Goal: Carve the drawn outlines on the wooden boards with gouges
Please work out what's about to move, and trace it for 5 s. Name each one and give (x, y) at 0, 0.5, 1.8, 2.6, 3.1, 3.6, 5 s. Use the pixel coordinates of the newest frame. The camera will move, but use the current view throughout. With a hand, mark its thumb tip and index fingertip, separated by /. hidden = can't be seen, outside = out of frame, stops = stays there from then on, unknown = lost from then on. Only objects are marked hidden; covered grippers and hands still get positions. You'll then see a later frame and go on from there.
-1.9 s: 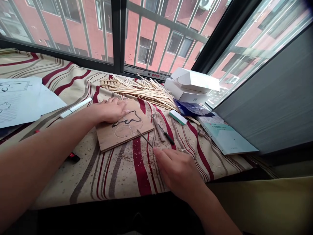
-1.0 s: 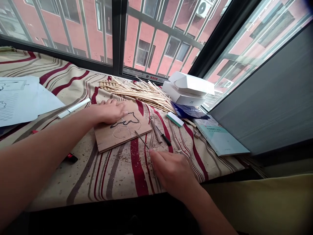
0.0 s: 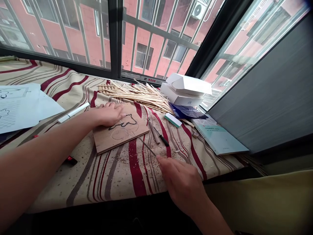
thin black-handled carving file: (155, 155) (144, 147) (143, 146) (153, 141) (143, 143) (142, 143) (137, 132)
left hand: (125, 112)/(121, 104) (125, 112)/(122, 104) (125, 112)/(122, 103) (126, 113)/(122, 104) (125, 112)/(121, 104) (125, 112)/(121, 104) (119, 109)/(113, 100)
right hand: (163, 165)/(154, 158) (151, 160)/(145, 150) (159, 165)/(143, 145) (161, 156)/(150, 142) (157, 160)/(144, 143) (154, 156)/(143, 142) (151, 144)/(136, 133)

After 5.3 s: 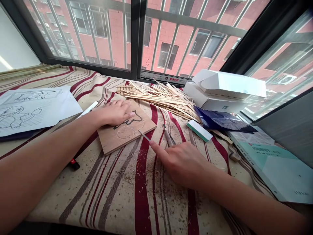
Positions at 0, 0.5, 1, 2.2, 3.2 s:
right hand: (169, 161)/(149, 142) (167, 161)/(151, 144) (167, 162)/(151, 145) (167, 159)/(152, 144) (164, 155)/(154, 145)

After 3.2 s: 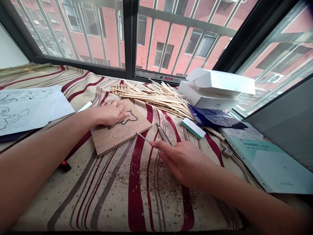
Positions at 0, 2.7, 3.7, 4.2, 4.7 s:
right hand: (159, 153)/(149, 144) (164, 148)/(155, 138) (168, 157)/(150, 143) (168, 159)/(148, 145) (167, 159)/(150, 146)

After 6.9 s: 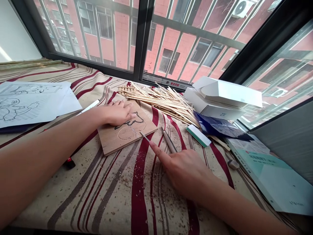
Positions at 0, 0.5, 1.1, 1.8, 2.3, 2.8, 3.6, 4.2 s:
thin black-handled carving file: (150, 142) (159, 144) (156, 150) (160, 145) (154, 147) (154, 149) (157, 152) (155, 150)
right hand: (168, 165)/(148, 142) (165, 150)/(161, 142) (172, 163)/(166, 166) (176, 159)/(169, 163) (173, 160)/(167, 162) (169, 161)/(164, 157) (171, 161)/(165, 162) (172, 162)/(166, 168)

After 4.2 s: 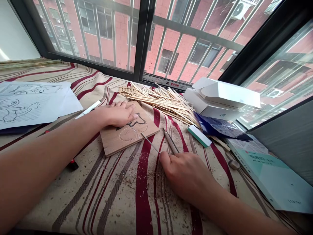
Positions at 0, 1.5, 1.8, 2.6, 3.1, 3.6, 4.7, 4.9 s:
wooden board with drawn outline: (128, 128) (126, 133) (126, 134) (126, 134) (126, 134) (126, 134) (126, 133) (128, 129)
thin black-handled carving file: (158, 151) (161, 142) (160, 143) (165, 141) (179, 128) (165, 145) hidden hidden
gouge with pale wooden handle: (171, 142) (171, 142) (171, 142) (171, 142) (171, 142) (171, 142) (141, 129) (150, 130)
left hand: (137, 115)/(133, 105) (143, 124)/(145, 112) (144, 125)/(146, 113) (144, 126)/(147, 114) (143, 126)/(146, 114) (144, 125)/(145, 113) (130, 109)/(129, 109) (130, 109)/(129, 110)
right hand: (176, 163)/(169, 169) (171, 142)/(167, 144) (171, 143)/(167, 145) (174, 140)/(169, 142) (179, 131)/(178, 126) (169, 147)/(165, 140) (148, 149)/(142, 137) (153, 140)/(145, 132)

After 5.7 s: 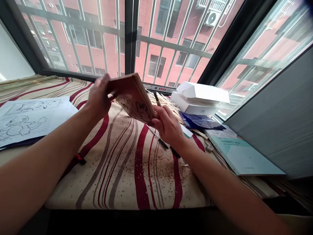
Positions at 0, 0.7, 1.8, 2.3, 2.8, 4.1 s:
wooden board with drawn outline: (133, 99) (138, 118) (144, 149) stops
gouge with pale wooden handle: (158, 102) (158, 111) (182, 138) (180, 136) (179, 132) hidden
red and black utility knife: (80, 159) (80, 159) (80, 159) hidden hidden (146, 121)
left hand: (112, 74)/(112, 82) (117, 95)/(115, 79) (140, 128)/(139, 123) unknown
right hand: (152, 118)/(148, 111) (150, 114)/(152, 108) (179, 133)/(177, 129) (164, 132)/(159, 129) (141, 128)/(135, 127) (147, 127)/(142, 125)

